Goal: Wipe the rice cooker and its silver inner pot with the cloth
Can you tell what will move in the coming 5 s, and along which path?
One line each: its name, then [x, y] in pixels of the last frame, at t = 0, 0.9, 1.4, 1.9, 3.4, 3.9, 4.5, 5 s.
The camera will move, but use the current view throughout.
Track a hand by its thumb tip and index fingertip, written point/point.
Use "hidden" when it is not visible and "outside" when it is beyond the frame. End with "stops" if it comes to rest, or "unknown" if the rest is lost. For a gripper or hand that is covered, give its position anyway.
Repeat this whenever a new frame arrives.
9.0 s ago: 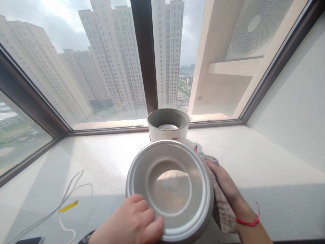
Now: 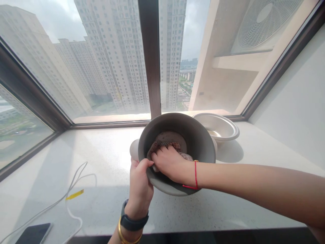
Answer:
white rice cooker: [175, 153] [167, 144] [165, 142] [164, 141] [167, 136] [167, 135] [176, 127] [169, 124]
pink checkered cloth: [168, 146] [209, 140] [206, 147] [198, 138] [189, 147] [188, 140] [167, 147] [181, 137]
left hand: [153, 161]/[145, 157] [148, 149]/[144, 140] [143, 143]/[143, 137] [146, 134]/[144, 133] [161, 145]/[164, 141] [166, 138]/[156, 135] [173, 122]/[162, 124] [162, 122]/[152, 126]
right hand: [155, 163]/[155, 161] [206, 136]/[202, 125] [203, 146]/[205, 137] [196, 134]/[198, 127] [180, 152]/[190, 139] [177, 149]/[185, 134] [150, 150]/[149, 139] [168, 146]/[164, 132]

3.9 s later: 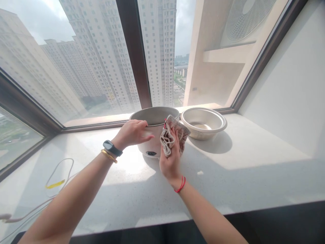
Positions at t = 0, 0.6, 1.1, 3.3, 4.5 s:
white rice cooker: [155, 131] [162, 123] [155, 120] [156, 123] [150, 136]
pink checkered cloth: [174, 135] [156, 144] [167, 133] [194, 192] [184, 133]
left hand: [153, 135]/[144, 132] [159, 118]/[148, 121] [148, 119]/[138, 124] [128, 122]/[126, 128] [149, 145]/[143, 140]
right hand: [164, 144]/[170, 129] [139, 147]/[138, 137] [155, 142]/[150, 129] [204, 179]/[218, 163] [183, 118]/[180, 115]

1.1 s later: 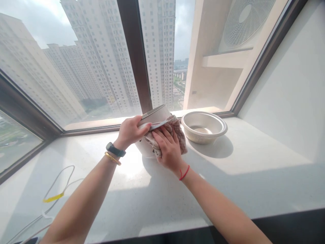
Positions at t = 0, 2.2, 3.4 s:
white rice cooker: [156, 125] [158, 129] [151, 141]
pink checkered cloth: [169, 138] [198, 200] [185, 138]
left hand: [150, 124]/[140, 129] [131, 129]/[128, 134] [151, 151]/[145, 146]
right hand: [157, 147]/[151, 134] [207, 187]/[220, 170] [184, 123]/[181, 120]

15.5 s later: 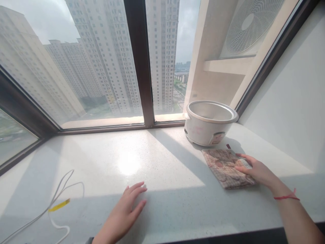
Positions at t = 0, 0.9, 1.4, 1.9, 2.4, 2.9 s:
left hand: [144, 199]/[148, 191] [131, 146]/[132, 146] [127, 148]/[129, 151] stops

